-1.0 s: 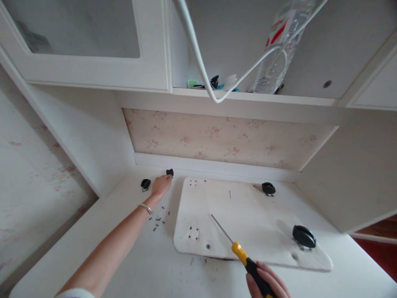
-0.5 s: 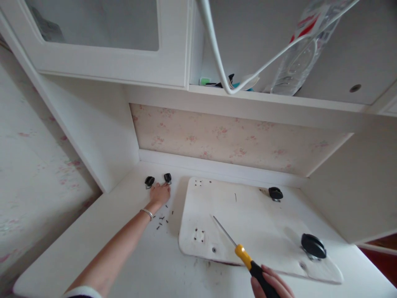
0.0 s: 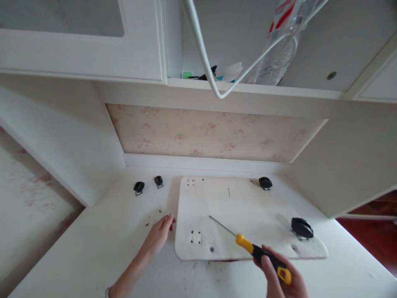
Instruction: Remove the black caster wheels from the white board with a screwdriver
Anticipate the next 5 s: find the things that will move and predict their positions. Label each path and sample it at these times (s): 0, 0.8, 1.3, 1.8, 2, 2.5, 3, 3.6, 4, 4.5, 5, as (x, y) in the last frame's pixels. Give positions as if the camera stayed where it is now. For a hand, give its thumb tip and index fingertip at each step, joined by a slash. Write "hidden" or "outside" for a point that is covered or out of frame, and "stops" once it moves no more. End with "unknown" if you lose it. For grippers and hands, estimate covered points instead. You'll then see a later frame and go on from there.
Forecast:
yellow and black screwdriver: (249, 247) outside (351, 294) (294, 258) (289, 253) (276, 250) (305, 194) (262, 173) (263, 194) (261, 194) (249, 188)
white board with casters: (239, 217) (232, 213) (230, 207) (206, 194) (204, 195) (194, 193) stops
left hand: (172, 214)/(176, 226) (175, 211)/(182, 206) unknown
right hand: (266, 254)/(271, 250) outside (308, 251)/(327, 276) (267, 222)/(275, 237) (263, 219)/(269, 233) (251, 213)/(256, 224) (293, 165)/(302, 171) (260, 143)/(269, 151) (264, 169)/(269, 179) (263, 171)/(268, 181) (242, 172)/(258, 183)

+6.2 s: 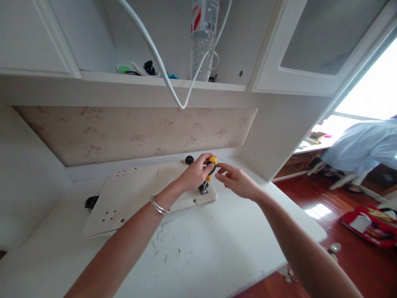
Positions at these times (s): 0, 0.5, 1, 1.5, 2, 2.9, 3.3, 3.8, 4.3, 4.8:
yellow and black screwdriver: (209, 173) (212, 170) (211, 171) (209, 169) (209, 170) (205, 169) (207, 167) (211, 167) (205, 166) (211, 166)
left hand: (213, 163)/(216, 157) (220, 166)/(217, 159) (215, 162)/(220, 152) (216, 163)/(216, 157) (217, 168)/(214, 157) (217, 164)/(207, 161) (223, 163)/(218, 161) (221, 162)/(220, 163) (216, 159)/(209, 158) (216, 164)/(219, 161)
right hand: (216, 174)/(212, 169) (228, 201)/(226, 205) (224, 212)/(222, 215) (221, 213)/(218, 216) stops

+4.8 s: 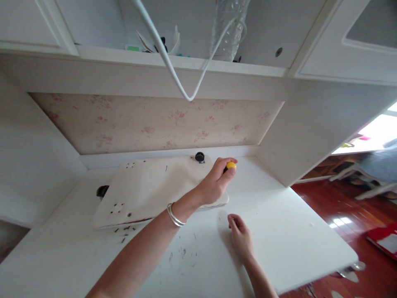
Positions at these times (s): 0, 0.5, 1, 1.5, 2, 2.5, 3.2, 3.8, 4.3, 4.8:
yellow and black screwdriver: (228, 170) (224, 168) (226, 171) (227, 166) (221, 170) (230, 173) (222, 172) (221, 173) (222, 176) (218, 170)
left hand: (235, 169)/(238, 165) (235, 165)/(229, 159) (240, 171)/(231, 165) (229, 163)/(238, 157) (237, 167)/(233, 166) (238, 177)/(241, 167) (234, 170)/(235, 165) (234, 173)/(230, 165) (225, 167)/(228, 163) (233, 166)/(221, 161)

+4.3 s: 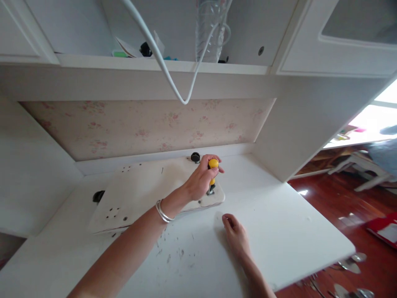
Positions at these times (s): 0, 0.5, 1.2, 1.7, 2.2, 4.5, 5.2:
yellow and black screwdriver: (213, 175) (209, 169) (212, 171) (214, 175) (212, 173) (159, 262) (148, 278)
small dark screw: hidden hidden hidden hidden hidden (148, 199) (138, 214)
left hand: (216, 166)/(219, 162) (223, 164)/(213, 160) (225, 168)/(218, 155) (216, 162)/(224, 155) (228, 168)/(221, 168) outside (128, 223)/(136, 227)
right hand: (224, 217)/(222, 220) (225, 217)/(222, 219) (224, 217)/(222, 220) (224, 217)/(221, 220) (224, 217)/(221, 220) (158, 269)/(155, 277) (145, 292)/outside

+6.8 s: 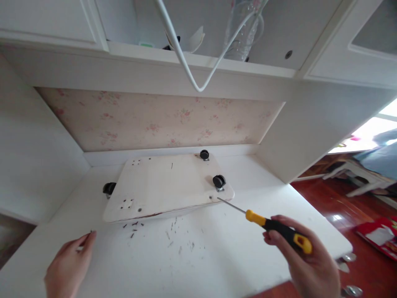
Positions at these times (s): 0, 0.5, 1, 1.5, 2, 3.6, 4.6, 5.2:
yellow and black screwdriver: (264, 222) (251, 178) (246, 176) (237, 171) stops
small dark screw: (91, 232) hidden hidden hidden hidden hidden (102, 221) (102, 221)
left hand: (96, 236)/(92, 241) (103, 222)/(104, 222) (107, 224)/(105, 225) (105, 224)/(108, 226) (114, 223)/(115, 229) (134, 244)/(134, 239) (137, 246)/(138, 242) (138, 246)/(139, 244)
right hand: (271, 233)/(278, 220) (255, 173)/(261, 165) (249, 169)/(253, 164) (236, 160)/(245, 163) (229, 154)/(245, 163) (233, 158)/(238, 159) (230, 161)/(227, 156) (230, 154)/(231, 155)

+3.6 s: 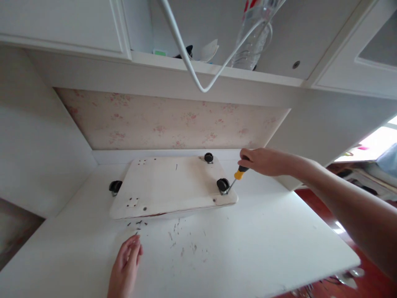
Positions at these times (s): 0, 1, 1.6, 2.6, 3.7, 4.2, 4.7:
left hand: (139, 242)/(137, 238) (141, 245)/(141, 241) (142, 245)/(142, 243) (143, 245)/(143, 243) (144, 246)/(144, 242) stops
right hand: (239, 162)/(244, 164) (235, 165)/(233, 160) (236, 158)/(236, 159) (238, 166)/(231, 160) unknown

